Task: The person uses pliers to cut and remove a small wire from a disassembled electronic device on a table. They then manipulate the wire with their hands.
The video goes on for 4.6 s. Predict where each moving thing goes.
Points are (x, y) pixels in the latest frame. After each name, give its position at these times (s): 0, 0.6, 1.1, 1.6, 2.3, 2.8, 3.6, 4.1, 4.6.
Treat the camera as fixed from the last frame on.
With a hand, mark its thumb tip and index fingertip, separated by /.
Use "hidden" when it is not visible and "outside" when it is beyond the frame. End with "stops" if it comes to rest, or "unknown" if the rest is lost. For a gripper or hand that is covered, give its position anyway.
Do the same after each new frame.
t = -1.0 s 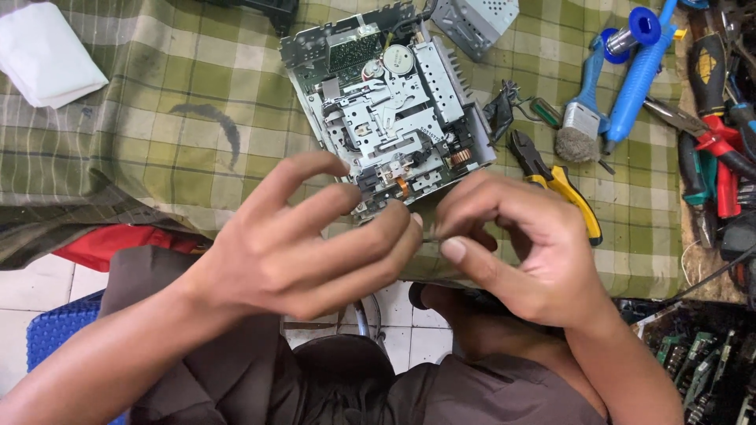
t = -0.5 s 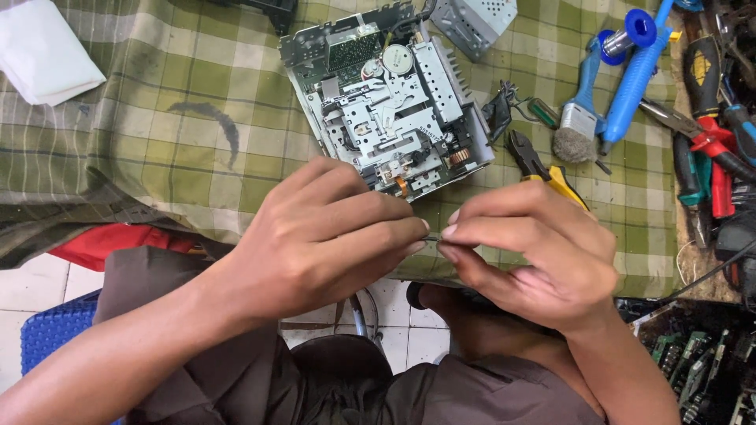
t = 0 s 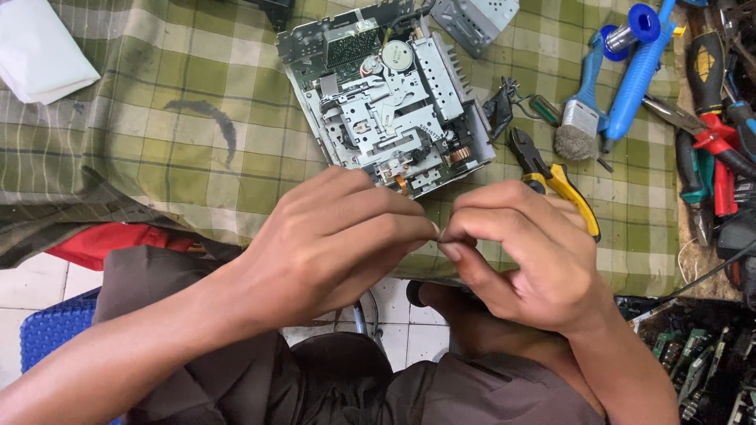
small thin wire: (437, 237) (441, 239) (430, 235) (428, 234) (432, 230) hidden hidden (428, 204) hidden
disassembled metal car stereo unit: (385, 106) (385, 106) (385, 106) (385, 106) (385, 106) (396, 99) (433, 85) (420, 97) (399, 94)
left hand: (418, 234)/(430, 227) (422, 242)/(425, 229) (426, 255)/(424, 228) (424, 238)/(414, 227) (417, 240)/(407, 229) (403, 200)/(393, 192) (412, 185)/(410, 176) (419, 215)/(406, 204) (386, 193)/(375, 186)
right hand: (448, 239)/(452, 229) (455, 239)/(458, 228) (441, 239)/(448, 228) (441, 229)/(447, 225) (451, 228)/(452, 227) (430, 208)/(440, 171) (438, 190)/(459, 167) (442, 205)/(446, 206) (419, 219)/(432, 178)

